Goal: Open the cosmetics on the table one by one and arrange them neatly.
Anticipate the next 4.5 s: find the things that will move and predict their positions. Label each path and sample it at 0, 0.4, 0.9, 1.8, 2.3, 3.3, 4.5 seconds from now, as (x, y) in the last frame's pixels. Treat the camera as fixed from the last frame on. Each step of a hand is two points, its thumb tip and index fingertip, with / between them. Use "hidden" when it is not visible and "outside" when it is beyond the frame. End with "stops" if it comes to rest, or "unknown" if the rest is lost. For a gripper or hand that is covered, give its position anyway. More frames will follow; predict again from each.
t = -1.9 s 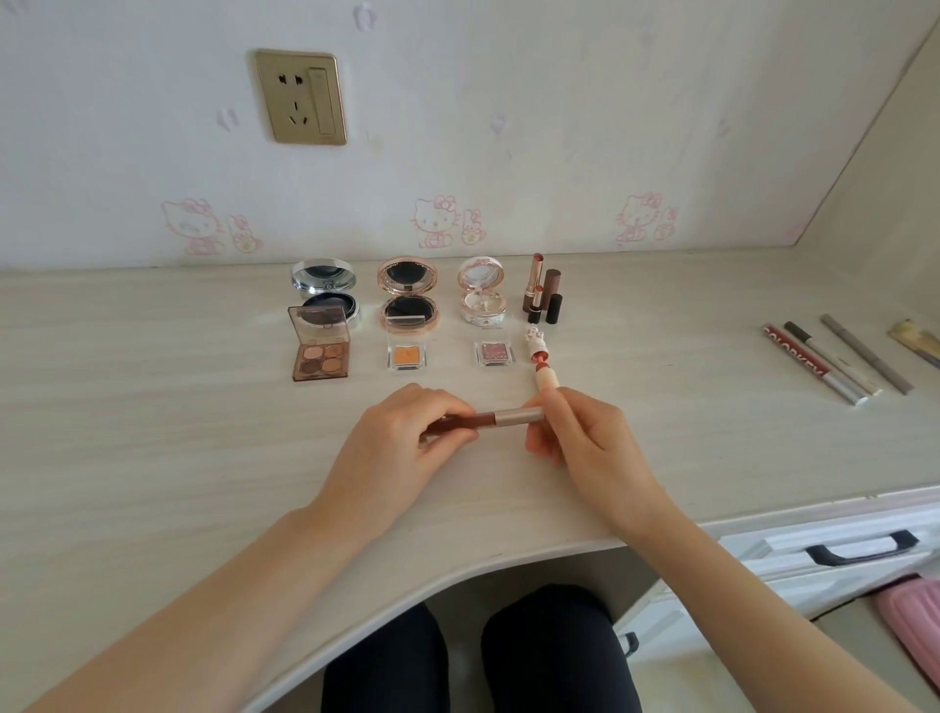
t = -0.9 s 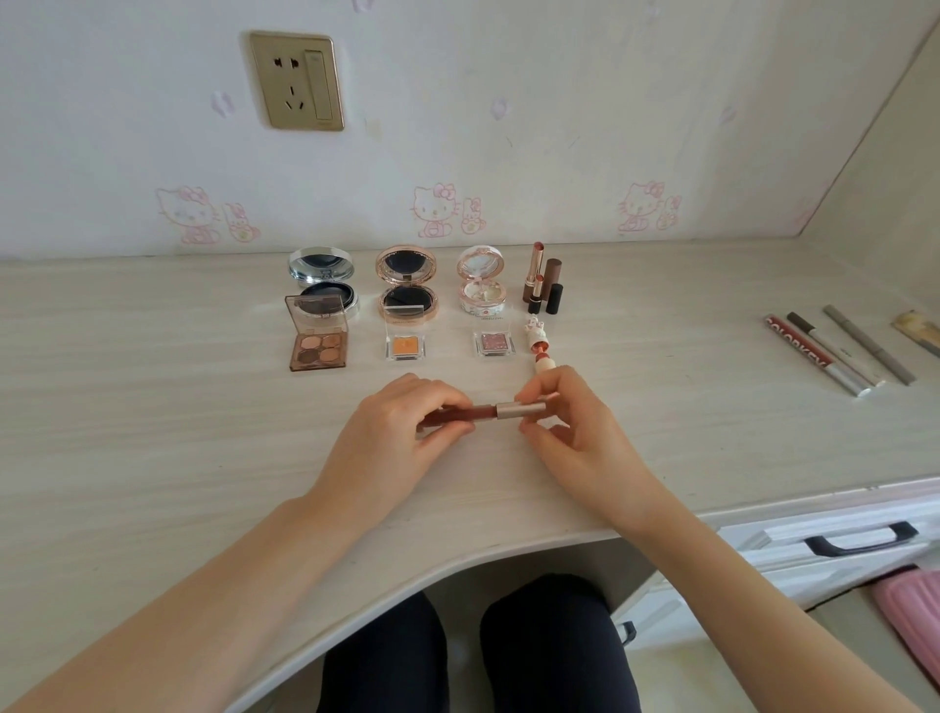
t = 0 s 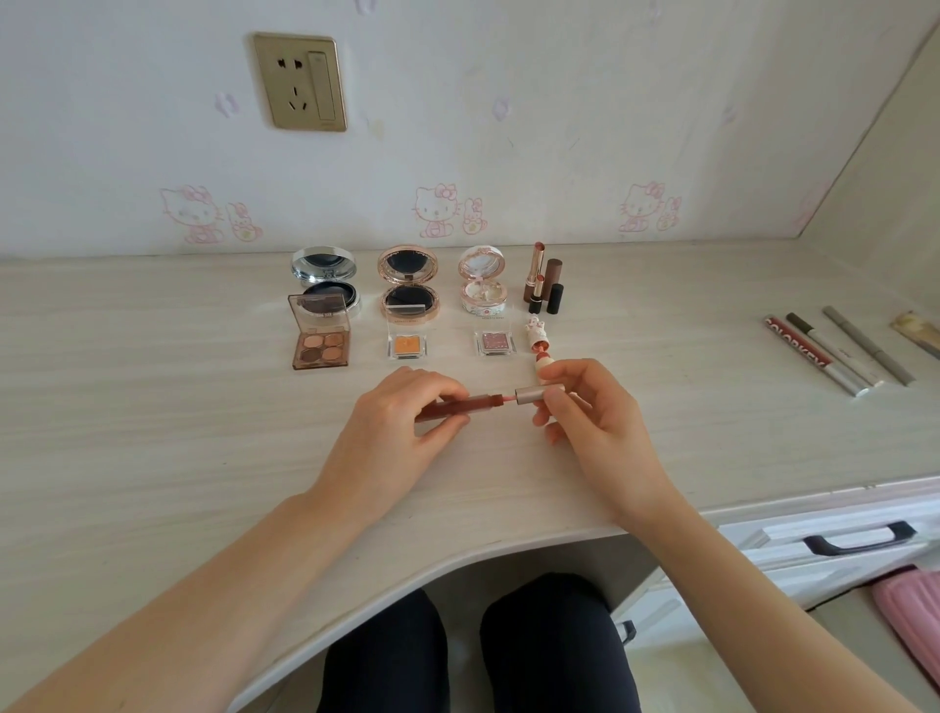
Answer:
brown lip gloss with champagne cap: (485, 401) (499, 395) (572, 366) (584, 366) (573, 367) (563, 356) (563, 356)
left hand: (463, 417)/(468, 396) (455, 416)/(485, 384) (564, 417)/(579, 395) (622, 441)/(606, 404) (614, 436)/(600, 408) (653, 416)/(638, 403) (776, 333)/(766, 311)
right hand: (550, 391)/(540, 379) (575, 374)/(566, 360) (620, 302)/(609, 293) (567, 305)/(558, 305) (553, 314)/(548, 317) (694, 379)/(676, 364) (852, 378)/(850, 371)

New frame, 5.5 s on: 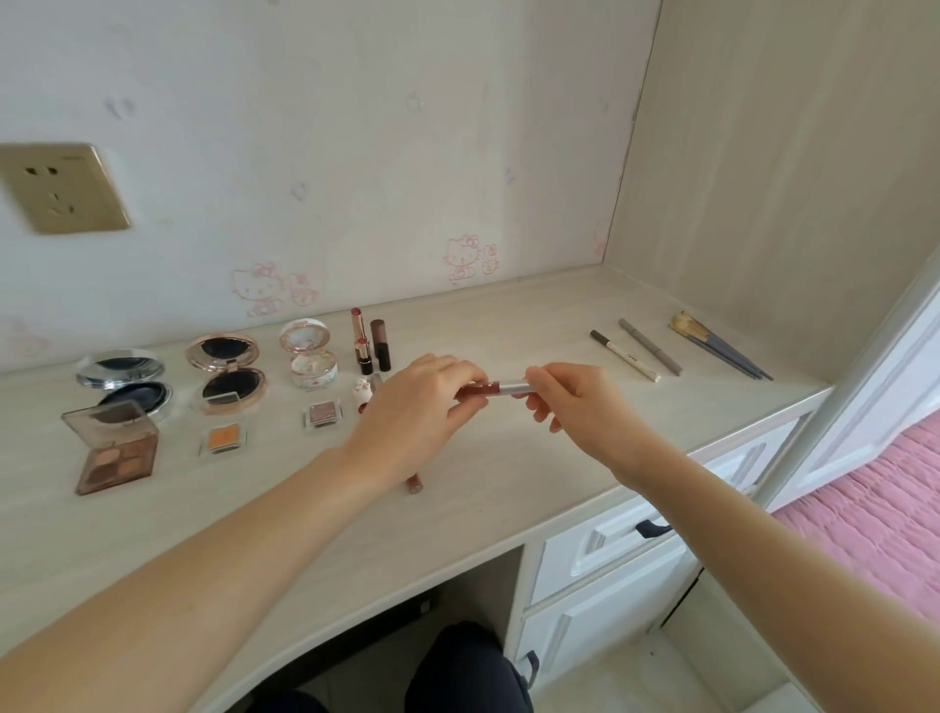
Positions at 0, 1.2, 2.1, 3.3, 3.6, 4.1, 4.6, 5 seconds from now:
red lettered lip gloss with silver cap: (485, 390) (291, 488) (295, 487) (299, 485) (299, 478) (310, 464) (358, 451) (425, 424)
left hand: (486, 397)/(485, 381) (278, 503)/(287, 481) (274, 501)/(285, 473) (279, 506)/(283, 476) (275, 500)/(281, 471) (260, 496)/(277, 458) (320, 512)/(343, 467) (440, 518)/(438, 443)
right hand: (533, 369)/(517, 398) (311, 467)/(310, 474) (318, 456)/(315, 469) (319, 459)/(312, 469) (330, 468)/(321, 443) (354, 433)/(353, 411) (388, 391)/(380, 373) (423, 349)/(409, 335)

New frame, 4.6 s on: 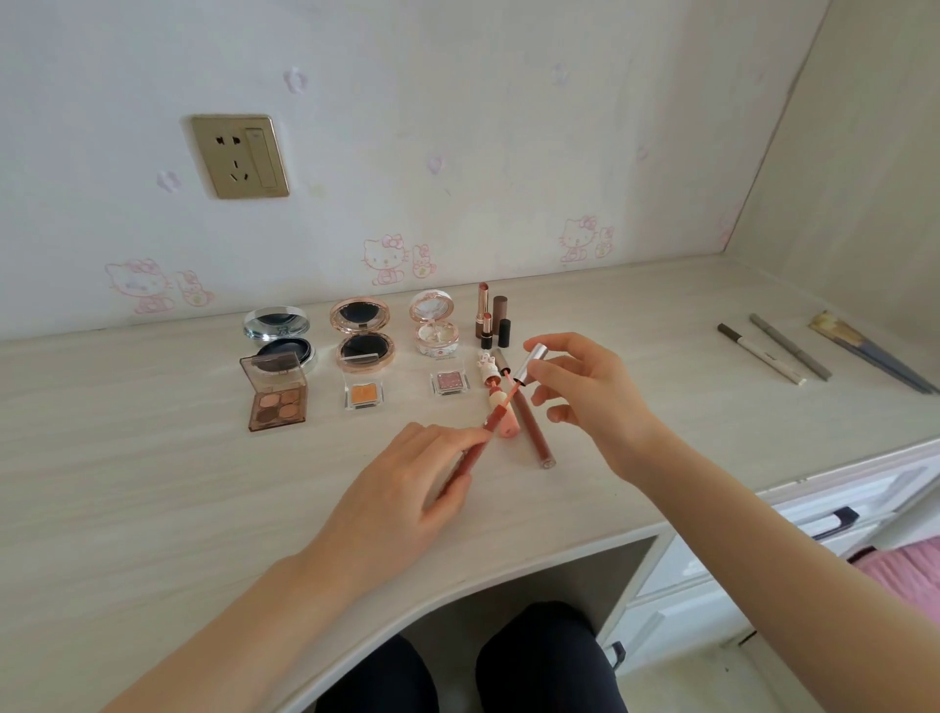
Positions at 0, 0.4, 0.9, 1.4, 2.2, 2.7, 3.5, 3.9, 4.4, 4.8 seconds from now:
red lettered lip gloss with silver cap: (492, 422) (557, 403) (561, 403) (543, 403) (547, 411) (533, 394) stops
white eyeliner pen: (765, 357) (765, 357) (765, 357) (765, 357) (765, 357) (765, 357) (765, 357) (760, 358) (749, 360) (736, 370)
dark eyeliner cap: (728, 332) (728, 332) (728, 332) (728, 332) (728, 332) (728, 332) (728, 332) (731, 333) (715, 341) (695, 352)
left hand: (470, 474)/(494, 435) (590, 496)/(581, 422) (597, 472)/(578, 418) (588, 461)/(565, 416) (587, 459)/(568, 414) (596, 435)/(588, 418) (717, 370)/(725, 369) (721, 331)/(733, 311) (709, 336)/(717, 338) (694, 345)/(700, 347)
right hand: (532, 366)/(523, 348) (565, 328)/(550, 313) (548, 338)/(536, 334) (518, 346)/(511, 343) (534, 345)/(521, 341) (633, 397)/(616, 382) (817, 400)/(797, 389) (796, 359)/(792, 351) (792, 359)/(784, 361) (778, 385)/(776, 382)

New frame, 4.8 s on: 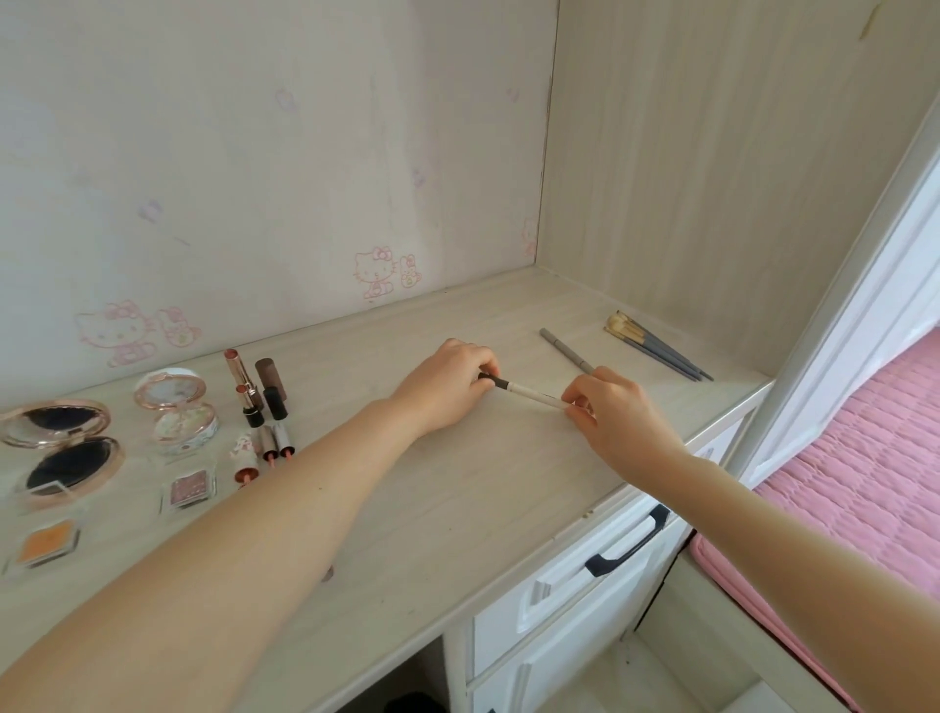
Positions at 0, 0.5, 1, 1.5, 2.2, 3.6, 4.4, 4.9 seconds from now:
white eyeliner pen: (533, 394) (461, 433) (215, 473) (28, 566) (101, 613) (58, 623) (261, 570) (362, 508)
dark eyeliner cap: (495, 381) (403, 409) (153, 420) (56, 479) (140, 595) (200, 566) (358, 452) (393, 435)
left hand: (488, 375)/(496, 376) (397, 417)/(406, 406) (172, 466)/(201, 452) (33, 540)/(31, 524) (69, 638)/(94, 621) (0, 640)/(27, 622) (265, 484)/(285, 469) (356, 448)/(353, 445)
right hand: (568, 404)/(568, 401) (512, 455)/(493, 442) (269, 535)/(253, 527) (122, 583)/(112, 575) (134, 599)/(146, 577) (216, 572)/(200, 552) (355, 462)/(352, 437) (390, 437)/(388, 417)

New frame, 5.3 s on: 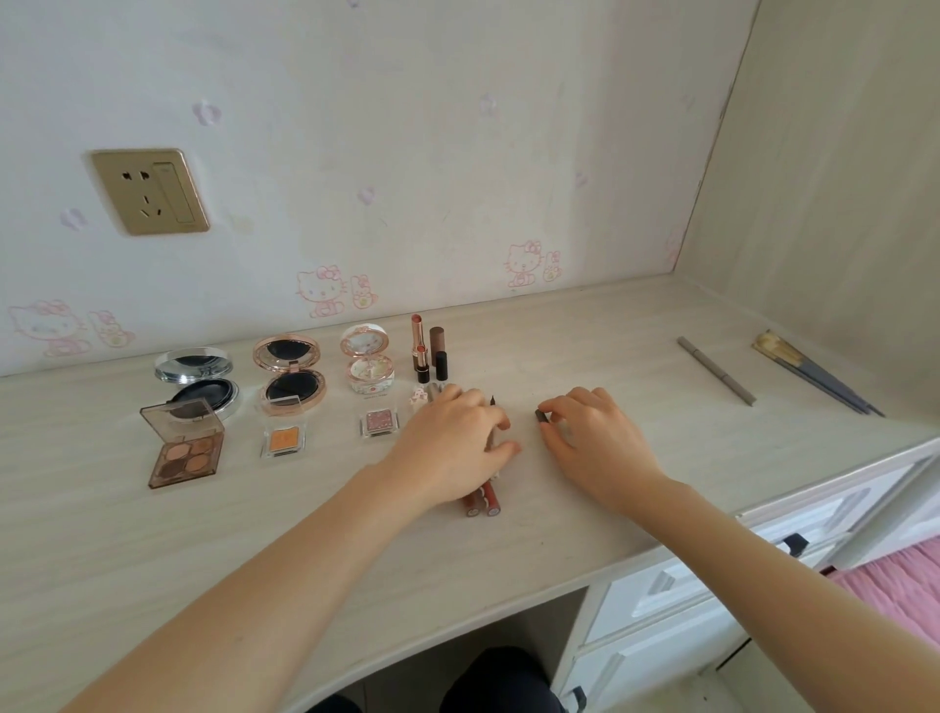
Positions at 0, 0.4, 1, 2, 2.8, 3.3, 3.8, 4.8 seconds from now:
white eyeliner pen: (496, 434) (490, 438) (482, 439) (475, 425) stops
dark eyeliner cap: (542, 418) (517, 425) (486, 429) stops
grey eyebrow pencil: (715, 370) (715, 370) (715, 370) (715, 370) (716, 383) (674, 403) (582, 416) (360, 427)
left hand: (518, 438)/(508, 417) (505, 458)/(501, 423) (506, 446)/(495, 419) (669, 371)/(666, 358) (683, 371)/(672, 342) (631, 391)/(630, 384) (537, 397)/(538, 388) (355, 446)/(366, 439)
right hand: (546, 420)/(543, 409) (526, 426)/(513, 410) (503, 427)/(494, 409) (754, 385)/(752, 368) (751, 394)/(747, 395) (732, 419)/(720, 420) (634, 448)/(619, 437) (385, 414)/(374, 387)

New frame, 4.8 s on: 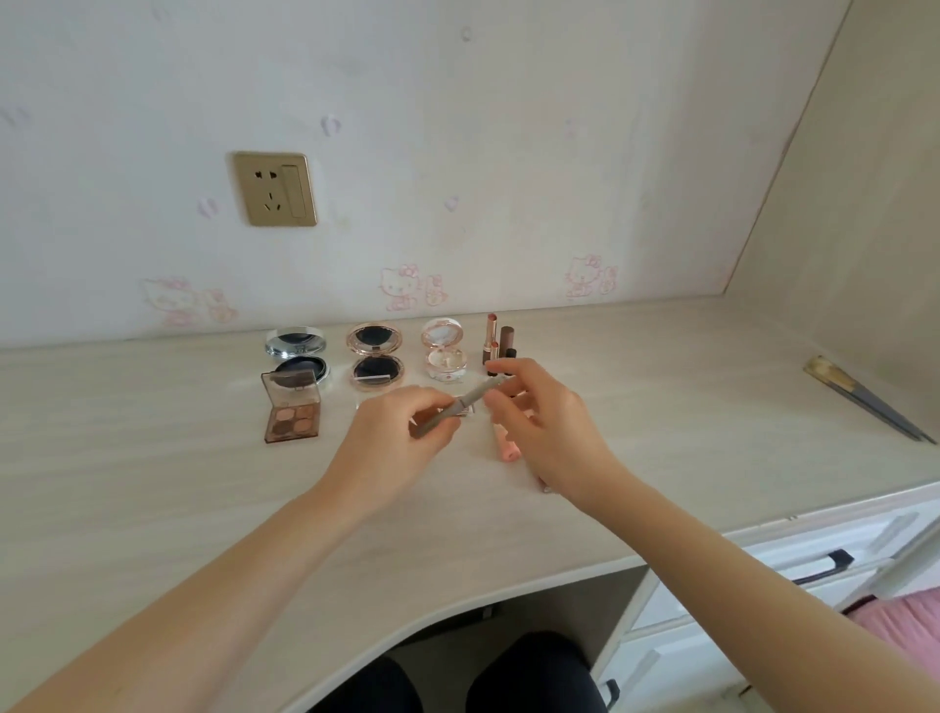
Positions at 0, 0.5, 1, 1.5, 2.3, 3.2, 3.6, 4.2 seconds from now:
grey eyebrow pencil: (464, 401) (431, 473) (423, 473) (418, 453) (529, 423) (599, 464) (592, 432) (574, 423)
grey eyebrow pencil cap: hidden hidden hidden (490, 456) (587, 407) (615, 410) (626, 424) (587, 419)
left hand: (456, 417)/(466, 412) (443, 472)/(434, 478) (454, 474)/(412, 483) (402, 459)/(415, 453) (539, 423)/(549, 389) (606, 410)/(590, 411) (622, 463)/(603, 432) (598, 448)/(586, 421)
right hand: (489, 391)/(479, 368) (468, 469)/(461, 459) (470, 477)/(460, 461) (491, 463)/(484, 448) (584, 415)/(577, 398) (617, 421)/(616, 409) (637, 430)/(623, 413) (604, 418)/(588, 409)

